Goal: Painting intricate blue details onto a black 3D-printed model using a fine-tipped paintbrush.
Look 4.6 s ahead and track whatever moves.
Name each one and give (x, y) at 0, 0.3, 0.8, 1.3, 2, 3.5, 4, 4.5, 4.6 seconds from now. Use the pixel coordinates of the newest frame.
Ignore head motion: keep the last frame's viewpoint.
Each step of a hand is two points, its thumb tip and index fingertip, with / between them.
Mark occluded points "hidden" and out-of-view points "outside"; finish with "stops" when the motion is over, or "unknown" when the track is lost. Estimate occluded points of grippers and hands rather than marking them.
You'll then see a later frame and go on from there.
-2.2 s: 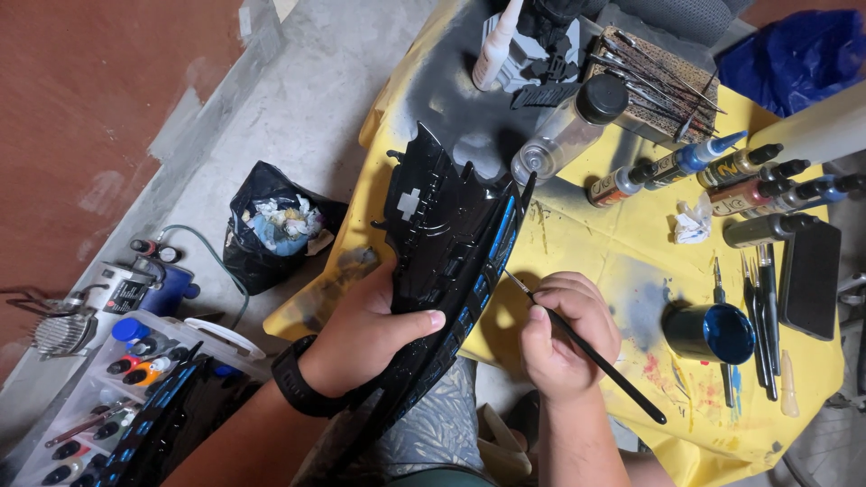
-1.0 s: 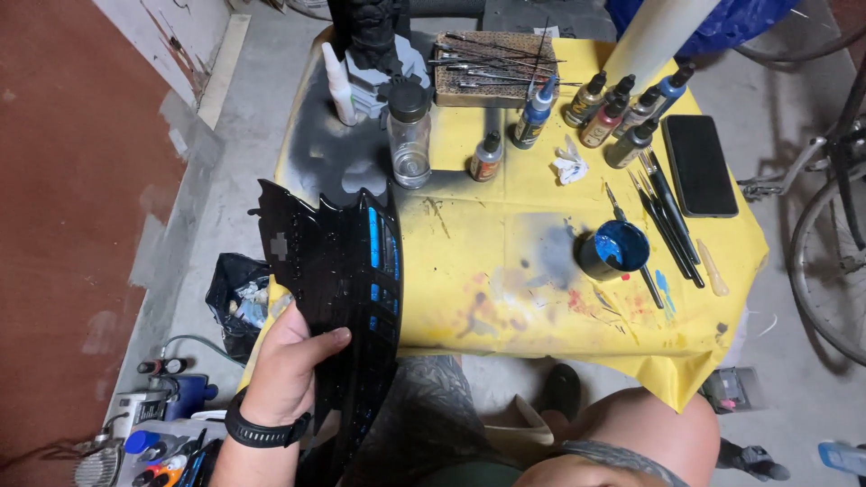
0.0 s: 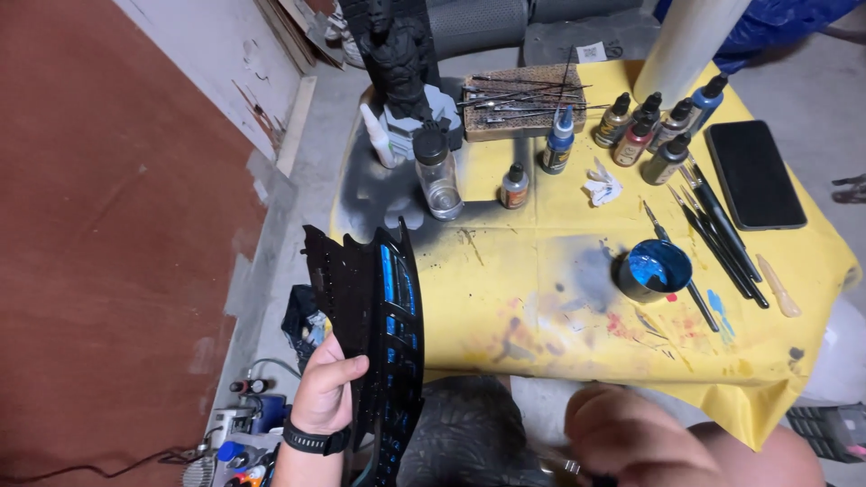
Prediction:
black wing-shaped model with blue details: (379, 338) (386, 335) (380, 332) (374, 328) (373, 330) (364, 341) stops
fine-tipped black paintbrush: (595, 478) (669, 421) (611, 368) (570, 333) (556, 330) (572, 314) (567, 312) stops
left hand: (370, 361)/(381, 310) (387, 351)/(380, 300) (383, 349)/(384, 304) (380, 345)/(382, 310) (376, 345)/(380, 307) (358, 337)/(351, 319) stops
right hand: outside (629, 402)/(639, 395) (574, 343)/(569, 341) (540, 315)/(535, 302) (530, 314)/(526, 301) (536, 306)/(533, 293) (531, 303)/(526, 289) stops

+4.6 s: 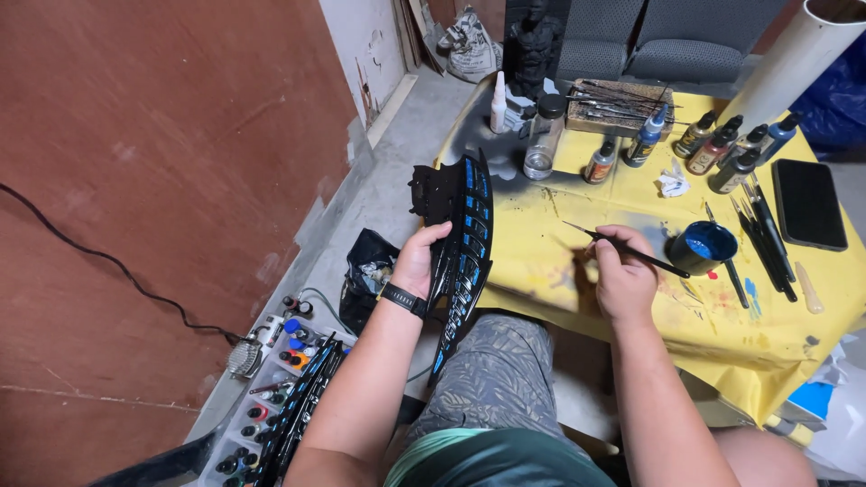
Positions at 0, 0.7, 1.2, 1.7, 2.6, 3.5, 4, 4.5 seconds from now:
black wing-shaped model with blue details: (461, 234) (464, 229) (463, 206) (498, 198) (504, 188) (453, 171) (435, 154) (429, 161)
fine-tipped black paintbrush: (629, 250) (632, 251) (632, 252) (848, 290) (757, 243) (672, 275) (604, 248) (572, 252)
left hand: (459, 228)/(458, 222) (459, 229)/(450, 215) (465, 211)/(454, 192) (503, 209)/(491, 184) (511, 206)/(502, 177) (455, 185)/(447, 167) (427, 167)/(423, 158) (423, 169)/(419, 161)
right hand: (604, 242)/(601, 229) (607, 242)/(603, 230) (609, 241)/(604, 230) (818, 269)/(814, 261) (738, 239)/(739, 241) (645, 265)/(658, 262) (574, 242)/(581, 238) (539, 241)/(542, 240)

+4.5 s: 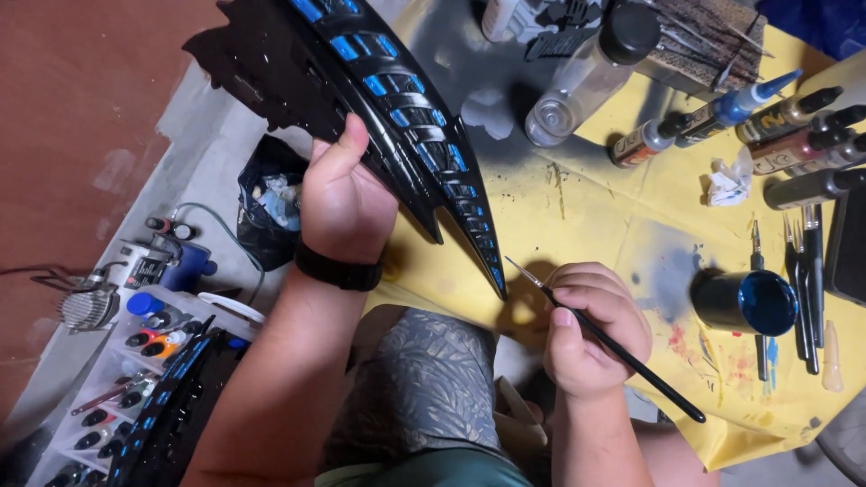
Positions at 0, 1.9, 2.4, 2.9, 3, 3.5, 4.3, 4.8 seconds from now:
black wing-shaped model with blue details: (368, 92) (338, 68) (339, 88) (341, 108) (354, 97) (368, 97) stops
fine-tipped black paintbrush: (606, 341) hidden hidden (609, 332) (609, 345) (580, 353) (563, 346) (560, 343)
left hand: (354, 109)/(348, 87) (390, 102)/(376, 73) unknown

